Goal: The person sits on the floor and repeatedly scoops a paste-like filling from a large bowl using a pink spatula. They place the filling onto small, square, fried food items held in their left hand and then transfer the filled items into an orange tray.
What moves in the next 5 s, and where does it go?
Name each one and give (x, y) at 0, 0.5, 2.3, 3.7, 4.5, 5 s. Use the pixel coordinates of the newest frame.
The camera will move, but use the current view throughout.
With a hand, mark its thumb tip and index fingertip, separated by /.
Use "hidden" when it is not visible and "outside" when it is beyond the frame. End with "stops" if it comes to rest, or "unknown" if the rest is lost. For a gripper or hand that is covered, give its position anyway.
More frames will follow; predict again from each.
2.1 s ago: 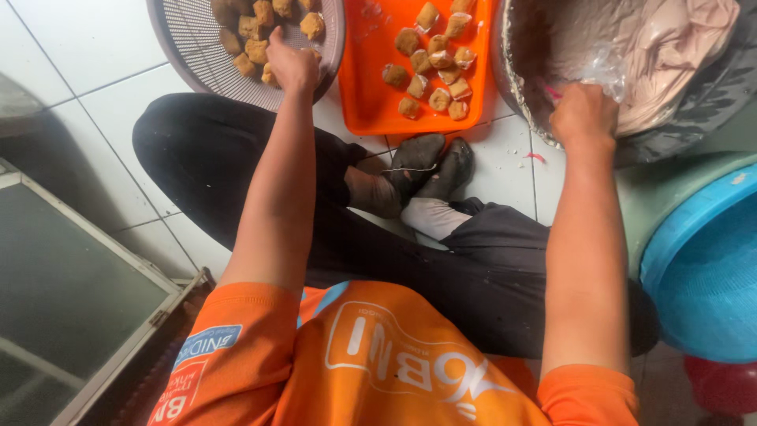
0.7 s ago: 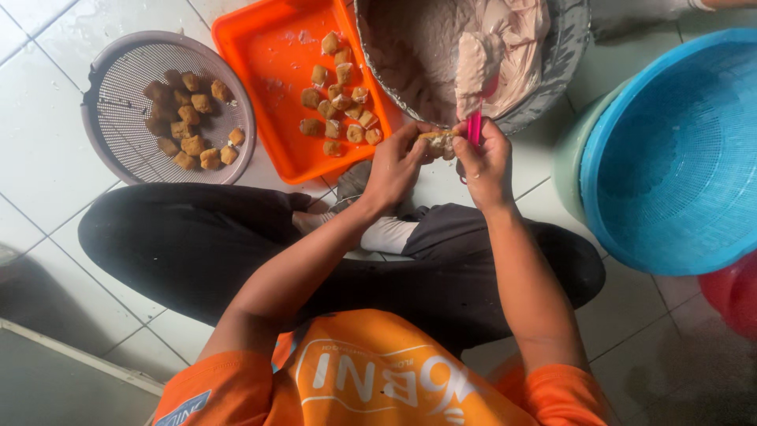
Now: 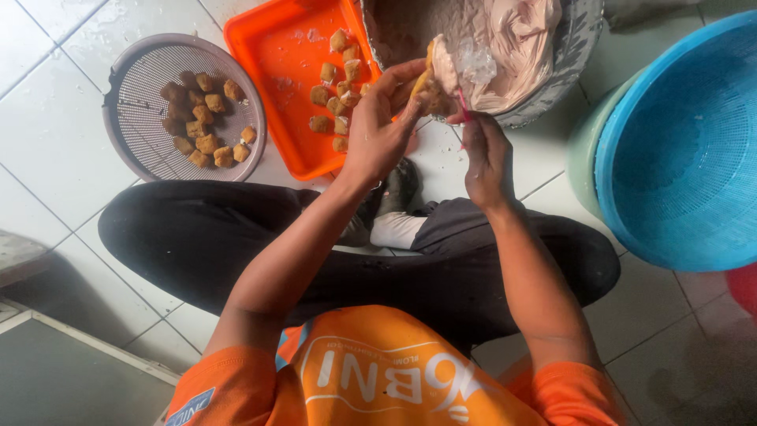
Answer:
pink spatula: (459, 95) (471, 95) (475, 64) (505, 79) (491, 84) (501, 110)
fried tofu cube: hidden hidden hidden hidden (309, 82) (440, 147)
left hand: (422, 92)/(424, 66) (429, 108)/(423, 72) (226, 80)/(213, 90) (216, 119)/(174, 138) (324, 72)/(312, 64) (438, 149)/(437, 122)
right hand: (471, 122)/(452, 120) (482, 123)/(495, 110) (485, 96)/(479, 93) (502, 118)/(506, 111) (464, 124)/(473, 125) (472, 145)/(470, 144)

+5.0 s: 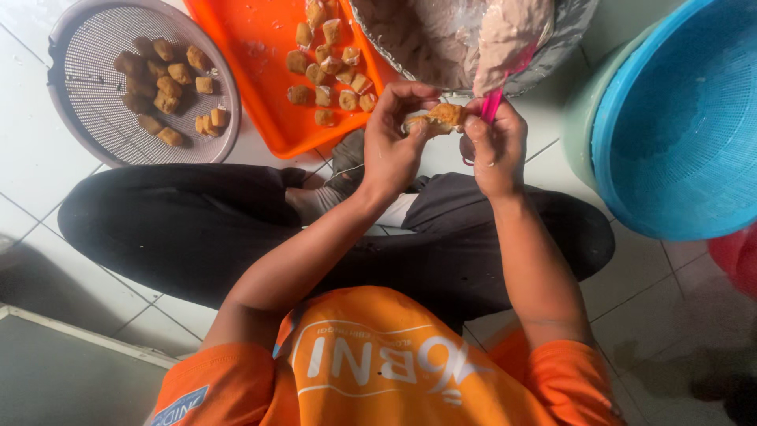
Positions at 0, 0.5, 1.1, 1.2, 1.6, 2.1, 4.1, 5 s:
pink spatula: (503, 77) (516, 67) (504, 66) (502, 68) (469, 67) (466, 68) (408, 42) (487, 60)
fried tofu cube: (435, 120) (452, 126) (445, 133) (439, 109) (425, 54) (415, 65) hidden (258, 6)
left hand: (433, 123)/(432, 92) (450, 128)/(453, 117) (437, 117)/(446, 116) (426, 94)/(435, 99) (425, 64)/(422, 46) (431, 80)/(420, 41) (191, 71)/(161, 67) (429, 102)/(423, 89)
right hand: (471, 117)/(467, 115) (482, 110)/(478, 108) (460, 109)/(464, 107) (465, 107)/(463, 109) (478, 99)/(453, 107) (476, 98)/(487, 89) (415, 48)/(404, 40) (454, 106)/(450, 95)

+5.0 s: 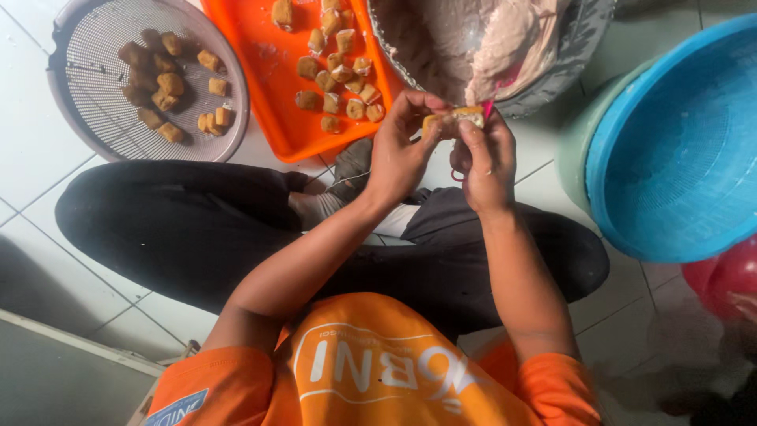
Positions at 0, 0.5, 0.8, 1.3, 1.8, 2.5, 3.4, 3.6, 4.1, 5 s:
pink spatula: (499, 85) (476, 96) (478, 84) (467, 102) (472, 81) (504, 67) (418, 61) (432, 66) (520, 88) (485, 82)
fried tofu cube: (454, 118) (422, 66) (449, 67) (411, 62) (374, 48) hidden hidden hidden hidden hidden
fried tofu cube: hidden hidden hidden hidden hidden hidden (182, 77) (212, 42) (450, 139) (453, 75)
left hand: (443, 120)/(438, 107) (423, 53)/(418, 58) (440, 100)/(440, 34) (423, 86)/(417, 33) (372, 77)/(368, 56) unknown
right hand: (466, 125)/(461, 114) (481, 118)/(445, 128) (490, 114)/(481, 100) (488, 124)/(499, 112) (489, 120)/(476, 119) (501, 94)/(488, 89) (434, 88)/(423, 73) (448, 105)/(433, 99) (475, 137)/(484, 123) (493, 118)/(496, 112)

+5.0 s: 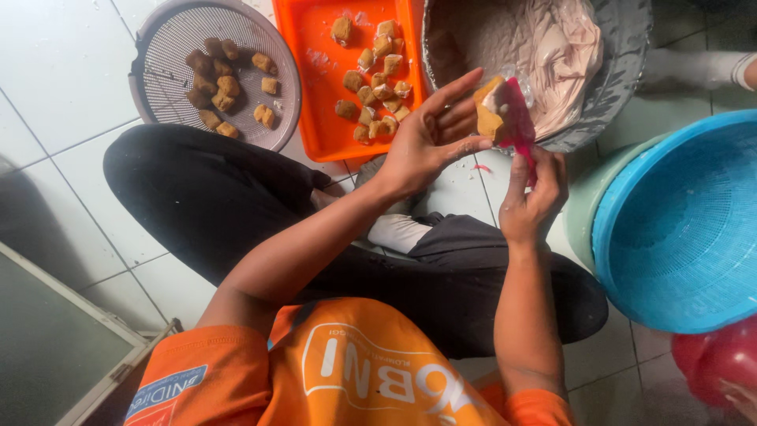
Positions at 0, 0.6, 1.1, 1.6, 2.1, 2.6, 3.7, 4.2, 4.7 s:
pink spatula: (517, 121) (500, 131) (549, 131) (554, 122) (502, 100) (443, 86) (533, 132) (508, 136) (512, 124)
fried tofu cube: (490, 109) (458, 105) (353, 84) (361, 58) stops
fried tofu cube: hidden hidden hidden hidden hidden (227, 68) (476, 159) (469, 114) (478, 114)
left hand: (483, 142)/(477, 73) (457, 111)/(453, 83) (382, 106)/(374, 82) unknown
right hand: (519, 154)/(522, 149) (511, 168)/(503, 167) (552, 163)/(526, 170) (556, 150)/(529, 166) (503, 129)/(501, 119) (454, 108)/(447, 95) (494, 169)/(495, 160) (506, 162)/(481, 172) (517, 154)/(517, 150)

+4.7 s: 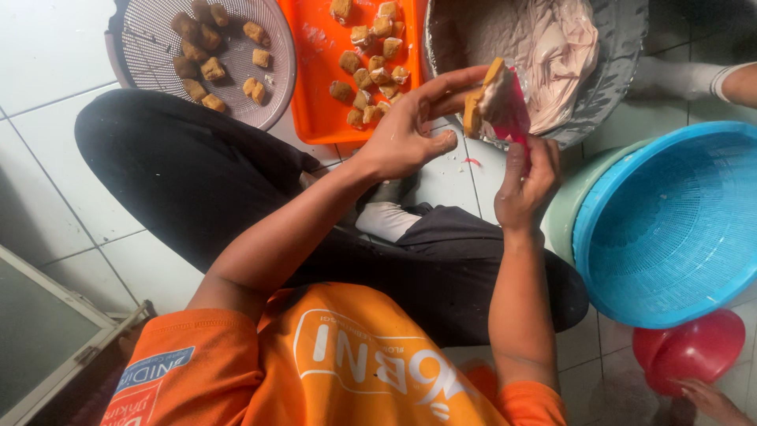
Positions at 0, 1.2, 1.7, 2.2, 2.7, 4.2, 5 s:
pink spatula: (512, 112) (494, 110) (548, 116) (468, 84) (455, 64) (541, 125) (520, 116)
fried tofu cube: (483, 97) (414, 73) hidden hidden hidden hidden hidden
left hand: (468, 135)/(482, 72) (413, 88)/(418, 77) outside (276, 72)/(256, 62) (275, 74)/(262, 60) (467, 142)/(456, 160) (448, 143)/(449, 144)
right hand: (515, 142)/(514, 139) (506, 151)/(484, 156) (546, 147)/(512, 152) (482, 107)/(477, 99) (464, 97)/(458, 85) (474, 163)/(488, 143) (478, 149)/(472, 145)

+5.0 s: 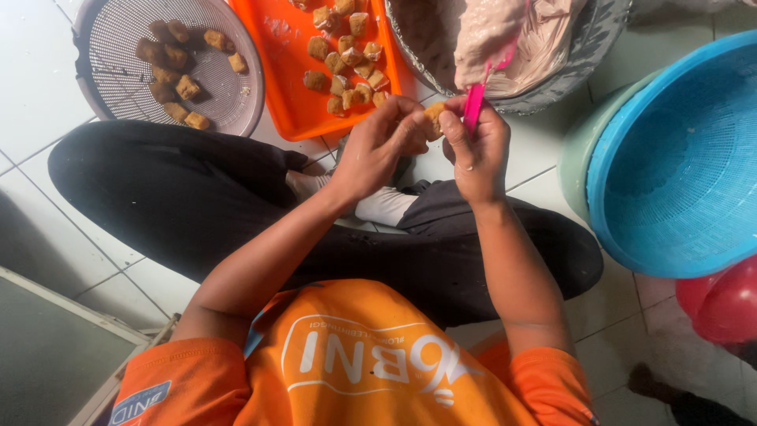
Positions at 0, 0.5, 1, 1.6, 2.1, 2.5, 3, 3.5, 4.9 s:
pink spatula: (490, 69) (491, 85) (501, 71) (456, 62) (472, 78) (446, 82) (481, 52) (478, 35) (486, 61)
fried tofu cube: (435, 120) (419, 86) (437, 111) (425, 56) (418, 56) (359, 59) (324, 62) hidden hidden
left hand: (415, 114)/(421, 115) (408, 61)/(402, 83) (433, 117)/(442, 104) (407, 79)/(416, 61) (422, 104)/(406, 44) (372, 95)/(357, 37) (337, 57)/(334, 52) (216, 18)/(185, 16) (236, 49)/(204, 41)
right hand: (449, 115)/(445, 111) (437, 143)/(443, 131) (468, 113)/(457, 111) (471, 112)/(455, 110) (476, 116)/(486, 105) (460, 118)/(466, 118) (495, 97)/(472, 116) (482, 71)/(471, 71) (481, 104)/(476, 99)

